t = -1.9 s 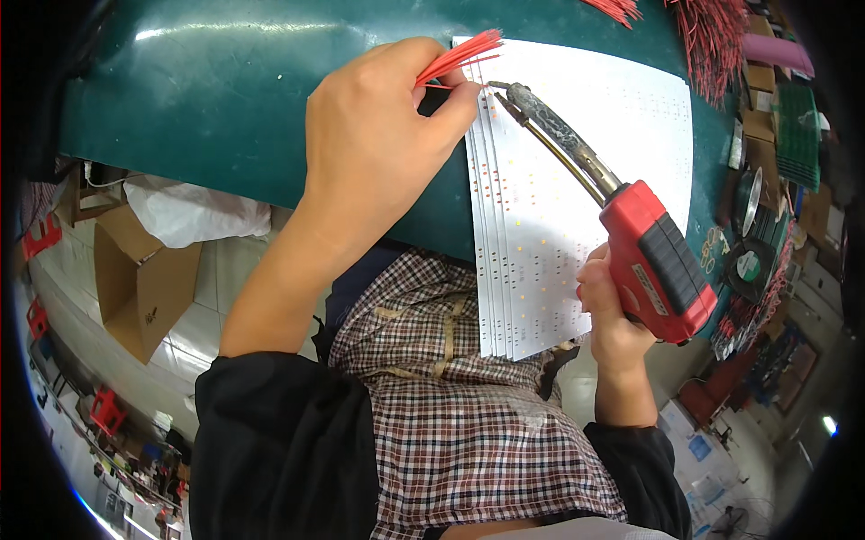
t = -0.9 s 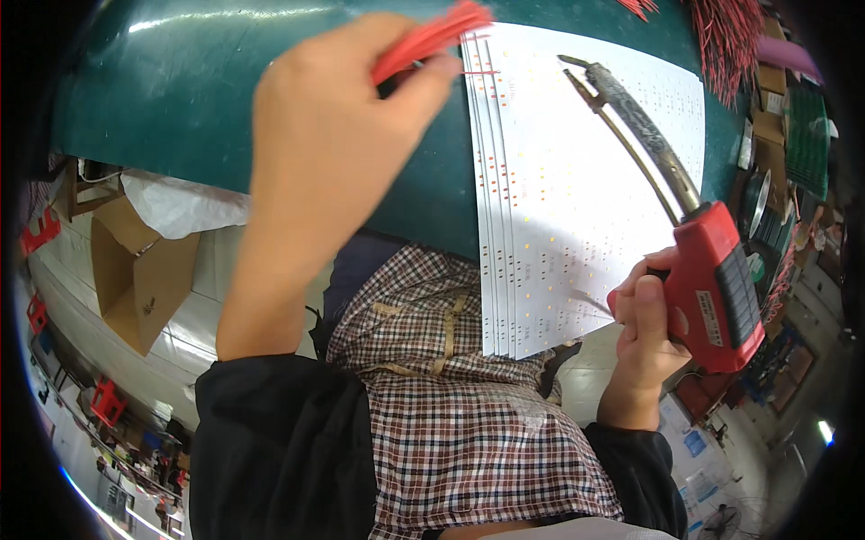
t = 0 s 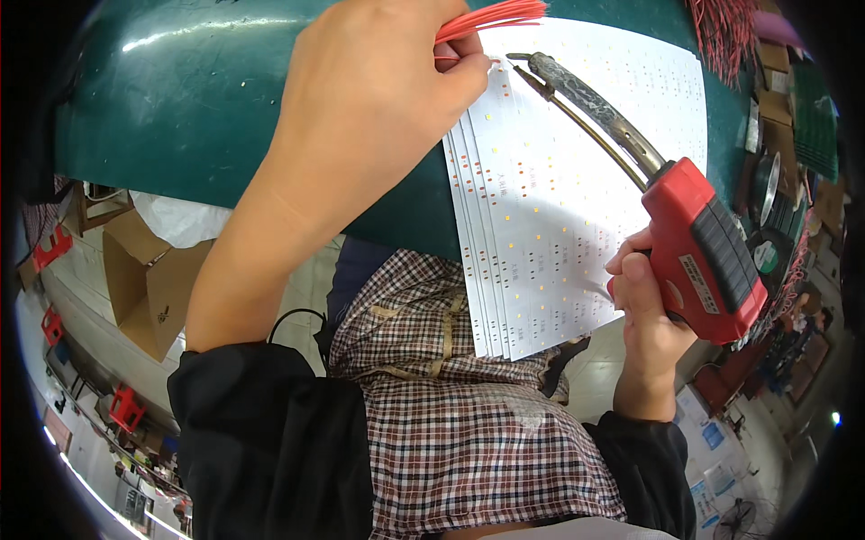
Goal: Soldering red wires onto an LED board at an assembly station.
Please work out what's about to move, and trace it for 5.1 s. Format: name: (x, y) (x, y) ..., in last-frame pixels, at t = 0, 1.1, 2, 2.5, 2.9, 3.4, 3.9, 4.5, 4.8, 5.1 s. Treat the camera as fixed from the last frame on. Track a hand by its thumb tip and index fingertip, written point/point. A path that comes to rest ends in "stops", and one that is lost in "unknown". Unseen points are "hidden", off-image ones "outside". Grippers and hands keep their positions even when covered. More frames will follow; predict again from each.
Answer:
red soldering gun: (679, 205) (703, 205) (681, 198) (691, 207) (733, 214) (706, 202) (690, 197) (704, 205) (719, 200) (710, 194)
small bundle of red wires: (484, 19) (474, 12) (522, 30) (522, 30) (526, 25) (531, 18) (531, 21) (532, 22) (542, 19) (566, 27)
left hand: (492, 47)/(440, 49) (487, 33)/(445, 27) (507, 54)/(463, 51) (505, 56)/(461, 52) (518, 4)/(478, 0) (548, 39)/(504, 37) (541, 49)/(490, 50) (544, 47)/(495, 51) (564, 28)/(516, 22) (562, 56)/(519, 49)
right hand: (619, 256)/(644, 214) (645, 246)/(659, 226) (628, 249)/(649, 211) (633, 250)/(641, 245) (671, 249)/(689, 221) (654, 243)/(665, 217) (637, 248)/(646, 234) (648, 249)/(661, 235) (661, 243)/(673, 230) (655, 243)/(674, 216)

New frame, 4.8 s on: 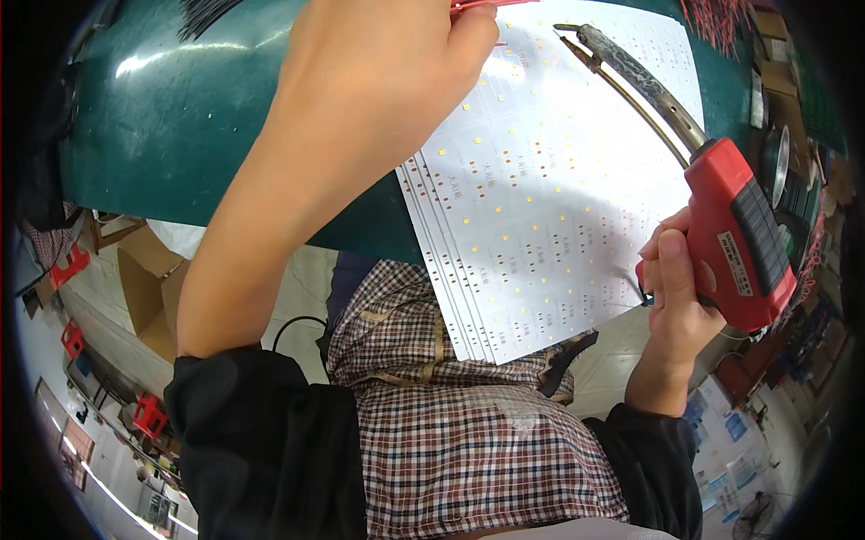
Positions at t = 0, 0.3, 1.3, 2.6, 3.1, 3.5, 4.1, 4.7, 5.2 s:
red soldering gun: (718, 181) (707, 175) (721, 185) (703, 170) (725, 181) (732, 172) (715, 164) (726, 178) (766, 183)
small bundle of red wires: (476, 3) (507, 7) (513, 9) (535, 4) (536, 4) (554, 6) (568, 13) (577, 11) hidden
left hand: (500, 8)/(450, 12) (507, 38)/(460, 39) (502, 42)/(457, 43) (538, 28)/(491, 29) (534, 26)/(488, 35) (561, 5)/outside (558, 23)/(521, 19) (547, 26)/(516, 23) outside
right hand: (654, 234)/(666, 219) (647, 234)/(667, 202) (659, 232)/(669, 223) (649, 229)/(666, 208) (661, 233)/(676, 218) (691, 217)/(700, 196) (664, 219)/(683, 195) (670, 225)/(682, 212) (722, 215)/(723, 218)

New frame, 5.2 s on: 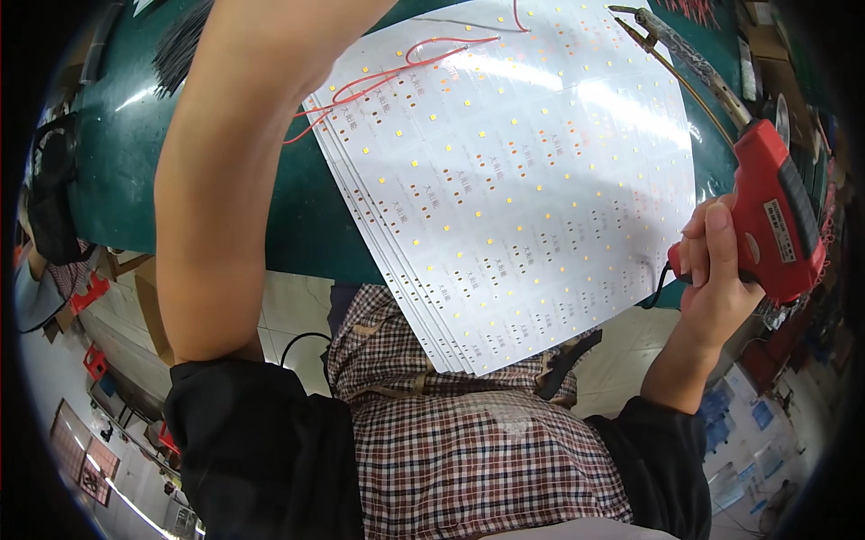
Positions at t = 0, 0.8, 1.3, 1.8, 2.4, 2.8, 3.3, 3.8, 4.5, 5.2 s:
red soldering gun: (760, 159) (707, 143) (722, 151) (748, 145) (721, 135) (718, 138) (739, 148) (763, 144) (727, 136) (741, 148)
left hand: outside (542, 10)/(505, 6) (529, 12)/(496, 11) outside (551, 5)/(515, 4) (547, 7)/(522, 3) (553, 5)/(527, 1) outside (578, 7)/(549, 11) (576, 10)/(549, 16)
right hand: (712, 201)/(714, 204) (658, 213)/(673, 188) (682, 205)/(687, 200) (700, 194)/(710, 185) (675, 200)/(695, 174) (672, 202)/(688, 178) (693, 200)/(706, 190) (722, 187)/(725, 188) (685, 196)/(699, 174) (693, 200)/(706, 185)

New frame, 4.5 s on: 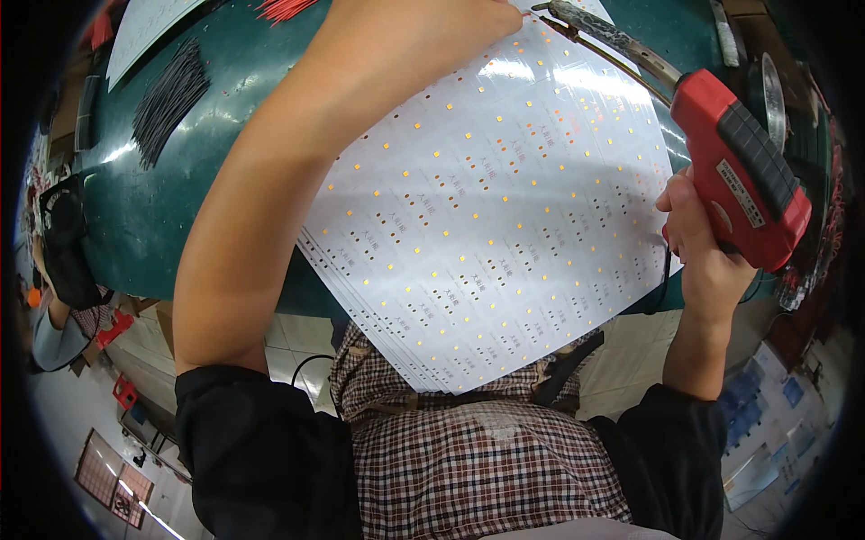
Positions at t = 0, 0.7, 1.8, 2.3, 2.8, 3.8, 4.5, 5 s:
red soldering gun: (705, 112) (724, 123) (736, 115) (718, 114) (707, 112) (708, 111) (754, 125) (767, 120)
left hand: (502, 5)/(474, 17) (501, 8)/(475, 23) outside/(512, 2) (528, 3)/(490, 4) (525, 7)/(486, 11) (531, 7)/(487, 7) outside outside
right hand: (664, 188)/(679, 161) (675, 191)/(689, 172) (693, 180)/(710, 153) (681, 181)/(698, 151) (669, 185)/(688, 158) (668, 186)/(686, 160) (710, 179)/(719, 171) (723, 173)/(727, 167)

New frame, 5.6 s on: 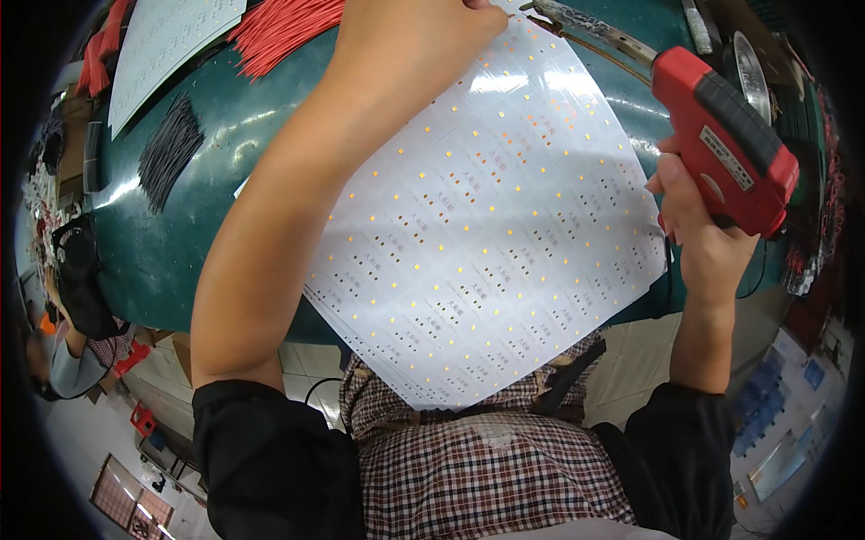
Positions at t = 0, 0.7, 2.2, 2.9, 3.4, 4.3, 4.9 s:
red soldering gun: (687, 89) (690, 87) (587, 339) (565, 321) (584, 334) (584, 320) (570, 315)
small bundle of red wires: hidden hidden (306, 236) (317, 224) (316, 224) (321, 214) (338, 206)
left hand: (486, 12)/(456, 19) (478, 11)/(452, 18) (332, 258)/(321, 261) (339, 248)/(322, 247) (337, 250)/(323, 249) (338, 243)/(321, 245) (349, 243)/(332, 238)
right hand: (665, 157)/(672, 135) (657, 162)/(672, 140) (524, 377)/(535, 366) (514, 364)/(521, 344) (519, 375)/(538, 361) (526, 366)/(544, 338) (518, 361)/(535, 356)

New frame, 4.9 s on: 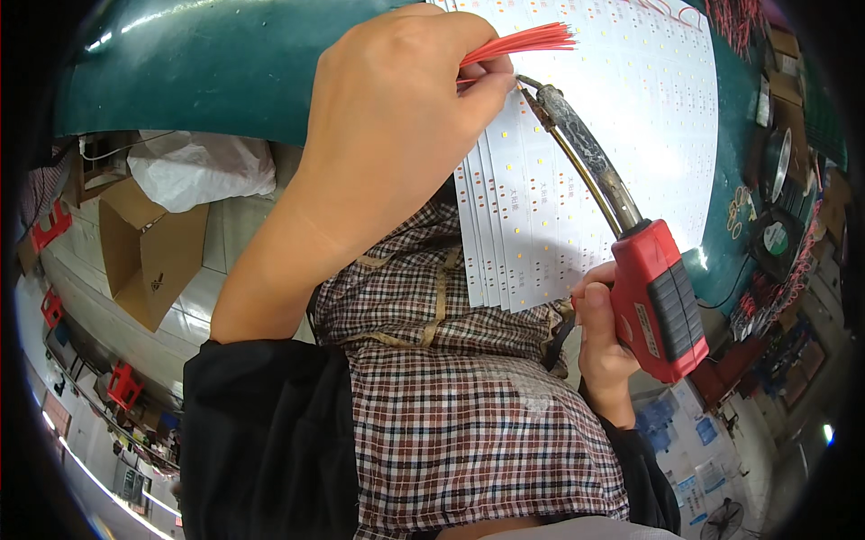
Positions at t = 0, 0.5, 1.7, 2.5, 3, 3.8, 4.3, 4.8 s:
red soldering gun: (645, 252) (663, 263) (649, 251) (689, 259) (690, 254) (656, 239) (685, 247) (674, 225)
small bundle of red wires: (516, 42) (515, 44) (534, 40) (498, 17) (523, 5) (575, 37) (574, 40) (585, 13)
left hand: (498, 84)/(476, 68) (494, 79)/(488, 57) (502, 73)/(475, 64) (501, 64)/(475, 44) (573, 56)/(544, 47) (557, 66)/(516, 56) (551, 68)/(521, 55) (553, 27)/(539, 7)
right hand: (583, 284)/(590, 286) (597, 287)/(606, 289) (580, 283)/(595, 269) (621, 278)/(627, 285) (632, 273)/(631, 284) (590, 275)/(608, 260) (629, 268)/(630, 277) (636, 253)/(636, 256)

